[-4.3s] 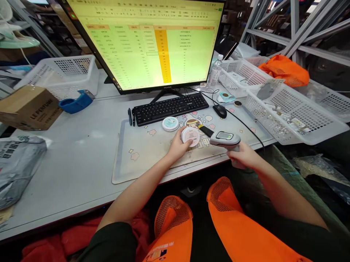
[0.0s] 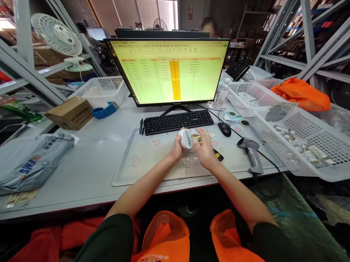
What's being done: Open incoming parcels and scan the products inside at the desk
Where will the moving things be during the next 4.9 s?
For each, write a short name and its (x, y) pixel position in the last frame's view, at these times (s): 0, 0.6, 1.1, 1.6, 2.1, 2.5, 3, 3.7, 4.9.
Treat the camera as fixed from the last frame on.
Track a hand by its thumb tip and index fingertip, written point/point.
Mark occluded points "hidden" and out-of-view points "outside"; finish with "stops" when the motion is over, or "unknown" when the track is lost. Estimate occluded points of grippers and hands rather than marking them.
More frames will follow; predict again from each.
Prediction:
round white jar with blue label: (186, 139) (176, 137) (181, 140) (181, 142) (181, 135) (178, 136) (174, 133) (181, 143) (179, 144)
left hand: (179, 131)/(186, 128) (170, 132)/(184, 131) (171, 134)/(185, 132) (175, 133)/(186, 137) (179, 137)/(184, 134) (180, 142)/(176, 132) unknown
right hand: (194, 145)/(195, 135) (192, 133)/(197, 116) (184, 147)/(189, 123) (187, 156)/(184, 136) (190, 137)/(190, 137) (195, 133)/(193, 135) (177, 155)/(175, 140) (194, 139)/(185, 128) (176, 159)/(175, 141)

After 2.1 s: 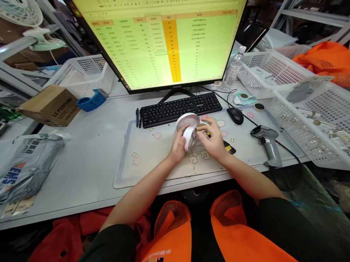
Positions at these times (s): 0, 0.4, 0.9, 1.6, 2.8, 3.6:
round white jar with blue label: (188, 131) (183, 132) (179, 130) (188, 140) (187, 142) (208, 134)
left hand: (184, 131)/(189, 126) (186, 139)/(180, 124) unknown
right hand: (198, 131)/(197, 130) (204, 125)/(200, 127) (184, 155)/(179, 134) (204, 135)/(190, 119) (181, 157)/(179, 136) (211, 114)/(190, 126)

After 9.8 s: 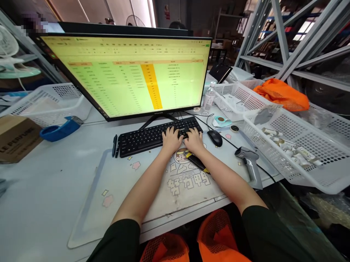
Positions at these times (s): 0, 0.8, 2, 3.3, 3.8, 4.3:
grey plastic mailer bag: (3, 189) (3, 189) (3, 189) (3, 189) outside (11, 230)
left hand: (181, 135)/(178, 130) (177, 132)/(175, 125) (144, 147)/(146, 144) unknown
right hand: (186, 138)/(185, 134) (183, 140)/(180, 134) (183, 137)/(181, 133) (181, 143)/(182, 136) (183, 145)/(185, 137) (207, 164)/(209, 154)

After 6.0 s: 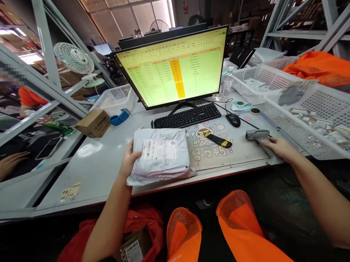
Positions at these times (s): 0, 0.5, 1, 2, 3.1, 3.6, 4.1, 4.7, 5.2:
black and yellow utility knife: (219, 140) (219, 140) (208, 134) (213, 158) (278, 148) (242, 138) (237, 145) stops
grey plastic mailer bag: (161, 154) (154, 157) (163, 154) (200, 156) (211, 151) (208, 149) (206, 150) (214, 147) (220, 146)
flat brown cardboard box: hidden hidden hidden hidden hidden hidden (196, 144) (196, 144) (209, 162)
left hand: (142, 150)/(137, 137) (154, 180)/(119, 167) (141, 160)/(137, 144) (198, 181)/(192, 172) (204, 173)/(195, 167) (194, 159)/(190, 158) (187, 143)/(187, 147) (184, 154)/(184, 146) (198, 165)/(196, 155)
right hand: (261, 142)/(265, 142) (201, 124)/(202, 117) (206, 135)/(210, 131) (217, 161)/(214, 156) (290, 148)/(301, 151) (240, 141)/(242, 134) (206, 151)/(203, 150) (216, 172)/(228, 177) (221, 188)/(231, 193)

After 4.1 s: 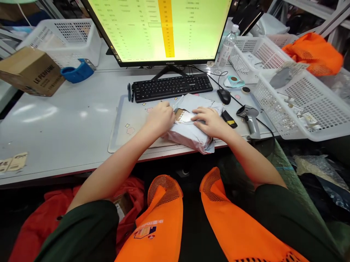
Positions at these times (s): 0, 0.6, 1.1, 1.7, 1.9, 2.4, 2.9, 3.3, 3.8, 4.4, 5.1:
grey plastic mailer bag: (192, 124) (202, 120) (208, 120) (197, 115) (194, 115) (180, 120) (183, 110) (195, 102) (185, 100) (189, 107) (142, 95)
flat brown cardboard box: (183, 116) (183, 116) (195, 135) (200, 135) (198, 132) (189, 147) (187, 135) (186, 136) (186, 125) (208, 119) (216, 128)
left hand: (173, 113)/(172, 119) (169, 125)/(169, 116) (183, 137)/(181, 128) (176, 142)/(161, 126) (174, 139)/(171, 139) (162, 131)/(170, 126) (160, 107)/(163, 116) (182, 123)/(180, 115) (161, 88)/(161, 99) (203, 150)/(192, 137) (119, 120)/(113, 125)
right hand: (193, 123)/(190, 122) (201, 145)/(211, 150) (203, 159)/(211, 164) (205, 158)/(219, 134) (216, 145)/(218, 141) (186, 153)/(184, 122) (192, 142)/(181, 134) (183, 133)/(178, 127) (189, 138)/(178, 133) (199, 136)/(208, 122) (254, 111)/(247, 119)

